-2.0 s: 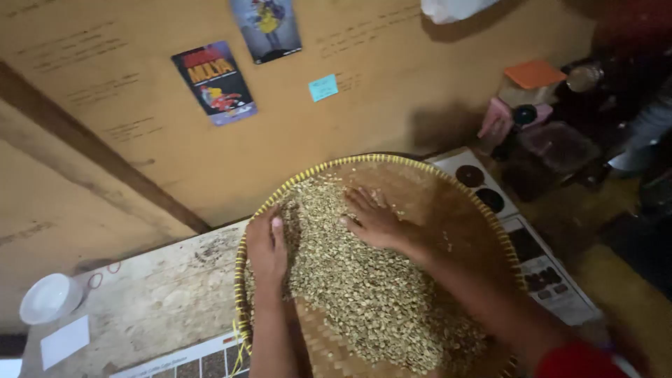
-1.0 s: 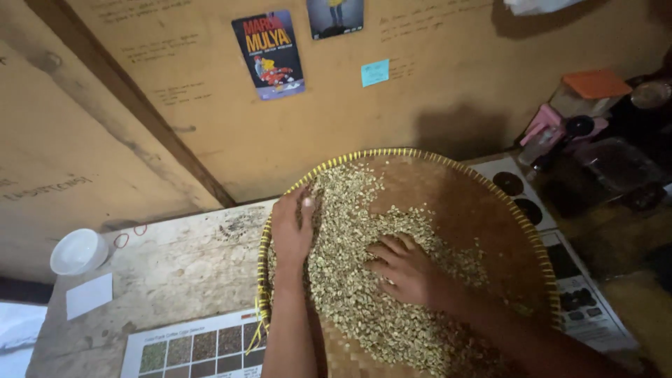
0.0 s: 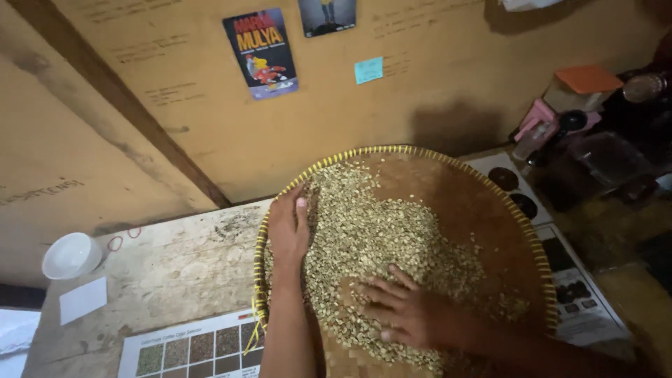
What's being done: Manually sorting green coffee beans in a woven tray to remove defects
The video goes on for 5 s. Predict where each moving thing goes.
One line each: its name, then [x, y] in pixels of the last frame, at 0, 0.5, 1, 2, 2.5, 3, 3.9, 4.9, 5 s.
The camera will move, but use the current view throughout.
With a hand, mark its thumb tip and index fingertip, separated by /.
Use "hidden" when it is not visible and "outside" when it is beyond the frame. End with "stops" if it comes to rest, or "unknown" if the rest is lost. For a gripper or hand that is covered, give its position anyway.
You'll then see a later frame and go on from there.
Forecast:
pile of green coffee beans: [373, 252] [375, 250] [376, 246] [371, 250] [384, 272] [389, 270] [388, 270] [382, 268] [382, 268]
left hand: [301, 201]/[302, 187] [303, 201]/[304, 188] [304, 199]/[304, 184] [307, 201]/[308, 187] [391, 232]/[395, 211] [373, 236]/[379, 216] [384, 236]/[383, 214] [353, 219]/[338, 204] [353, 219]/[341, 204]
right hand: [378, 335]/[359, 308] [376, 304]/[366, 298] [349, 274]/[347, 272] [392, 312]/[360, 305] [459, 258]/[447, 238] [441, 223]/[430, 210] [500, 351]/[525, 361] [430, 213]/[426, 207] [422, 211]/[422, 202]

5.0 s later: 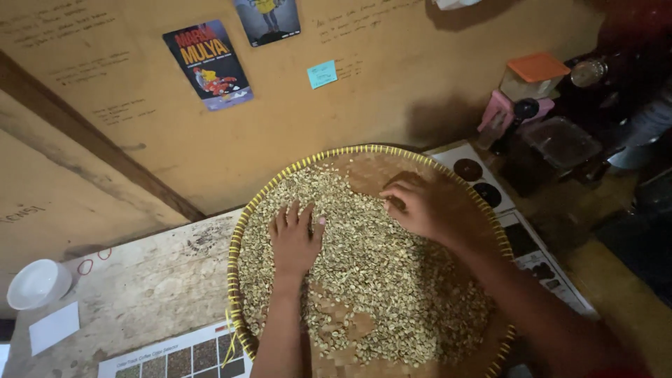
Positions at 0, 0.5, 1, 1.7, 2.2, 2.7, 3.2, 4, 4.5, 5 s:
pile of green coffee beans: [357, 265] [350, 264] [339, 260] [336, 262] [342, 254] [347, 264] [347, 265] [341, 265] [345, 257] [345, 254]
left hand: [324, 220]/[312, 205] [356, 234]/[359, 211] [280, 205]/[280, 208] [299, 215]/[291, 200] [304, 216]/[295, 199] [344, 230]/[343, 208] [329, 214]/[329, 206] [298, 206]/[297, 195] stops
right hand: [386, 206]/[385, 197] [375, 210]/[368, 199] [336, 245]/[325, 227] [348, 255]/[342, 246] [338, 296]/[327, 278] [366, 221]/[361, 220] [366, 225]/[360, 226] [353, 247]/[345, 248] [333, 299]/[330, 289] [333, 297]/[332, 291]

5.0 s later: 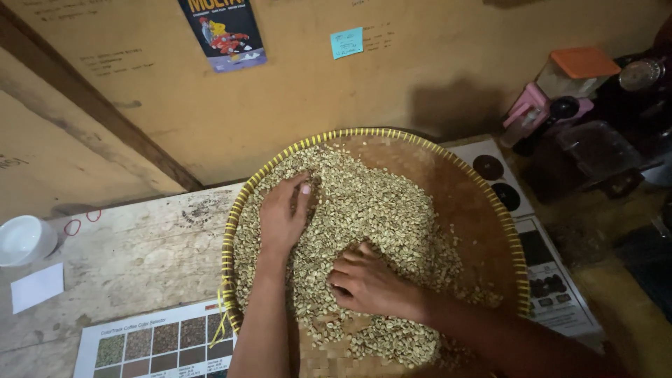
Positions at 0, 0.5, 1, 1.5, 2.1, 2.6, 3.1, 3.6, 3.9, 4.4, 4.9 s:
left hand: [306, 187]/[307, 175] [304, 187]/[305, 174] [302, 186]/[303, 174] [311, 190]/[309, 178] [330, 215]/[326, 194] [301, 197]/[300, 181] [306, 194]/[302, 178] [305, 199]/[293, 181] [352, 220]/[341, 195] [417, 253]/[417, 226] [346, 228]/[353, 209]
right hand: [333, 289]/[333, 283] [336, 284]/[336, 284] [335, 280]/[337, 282] [360, 261]/[356, 252] [629, 228]/[623, 217] [382, 369]/[356, 331] [331, 374]/[307, 334] [366, 260]/[359, 241] [418, 209]/[410, 202] [420, 206]/[413, 202] [393, 237]/[391, 211]

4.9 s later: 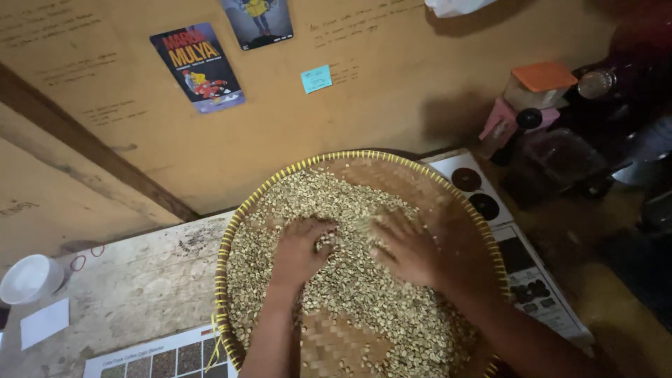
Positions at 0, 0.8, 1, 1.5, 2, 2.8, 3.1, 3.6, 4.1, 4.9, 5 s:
pile of green coffee beans: [346, 265] [342, 263] [344, 263] [344, 262] [350, 253] [348, 256] [343, 257] [339, 263] [346, 262] [352, 244] [353, 242]
left hand: [330, 244]/[336, 226] [297, 220]/[293, 211] [296, 215]/[291, 209] [297, 220]/[297, 208] [279, 214]/[280, 209] [280, 212]/[276, 199] [304, 216]/[301, 201] [377, 266]/[376, 250] [320, 235]/[319, 226] [227, 221]/[223, 210] [226, 221]/[221, 211]
right hand: [373, 250]/[371, 225] [329, 216]/[332, 191] [330, 247]/[322, 231] [350, 318]/[331, 294] [282, 334]/[275, 308] [356, 267]/[346, 250] [366, 277]/[357, 263] [384, 231]/[381, 218] [378, 264]/[368, 263] [261, 326]/[236, 295] [261, 304]/[242, 273]

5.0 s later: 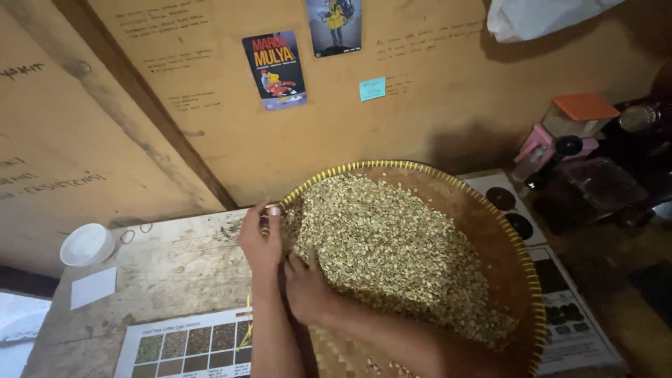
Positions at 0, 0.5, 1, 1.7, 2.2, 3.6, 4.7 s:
pile of green coffee beans: [381, 250] [388, 253] [384, 255] [380, 253] [381, 252] [387, 271] [385, 262]
left hand: [273, 211]/[269, 202] [298, 212]/[292, 201] [364, 231]/[364, 212] [362, 235]/[365, 222] [362, 234]/[364, 223] [366, 242]/[365, 219] [347, 223]/[346, 210]
right hand: [291, 297]/[276, 265] [331, 252]/[333, 225] [372, 286]/[362, 282] [368, 273]/[372, 278] [367, 280]/[373, 281] [616, 253]/[618, 253] [388, 313]/[383, 288]

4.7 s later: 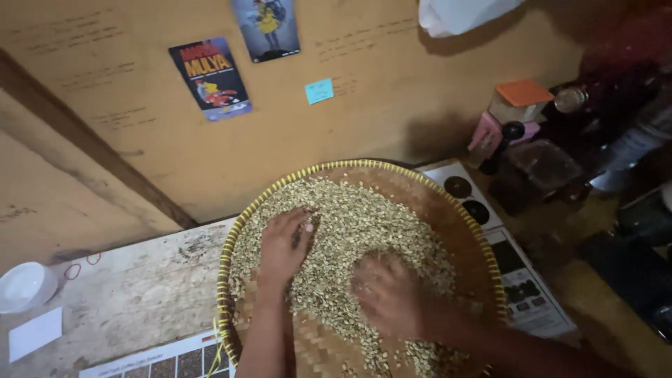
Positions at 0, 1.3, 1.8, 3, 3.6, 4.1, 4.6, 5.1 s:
pile of green coffee beans: [352, 262] [348, 251] [352, 248] [349, 269] [347, 268] [347, 259] stops
left hand: [310, 227]/[308, 215] [293, 223]/[290, 208] [290, 219]/[288, 204] [326, 224]/[325, 208] [345, 255]/[352, 237] [322, 234]/[316, 215] stops
right hand: [359, 314]/[351, 288] [362, 358]/[357, 353] [308, 351]/[287, 323] [374, 247]/[372, 239] [384, 238]/[383, 219] [349, 312]/[345, 307] [341, 282]/[343, 283] [326, 326]/[325, 313]

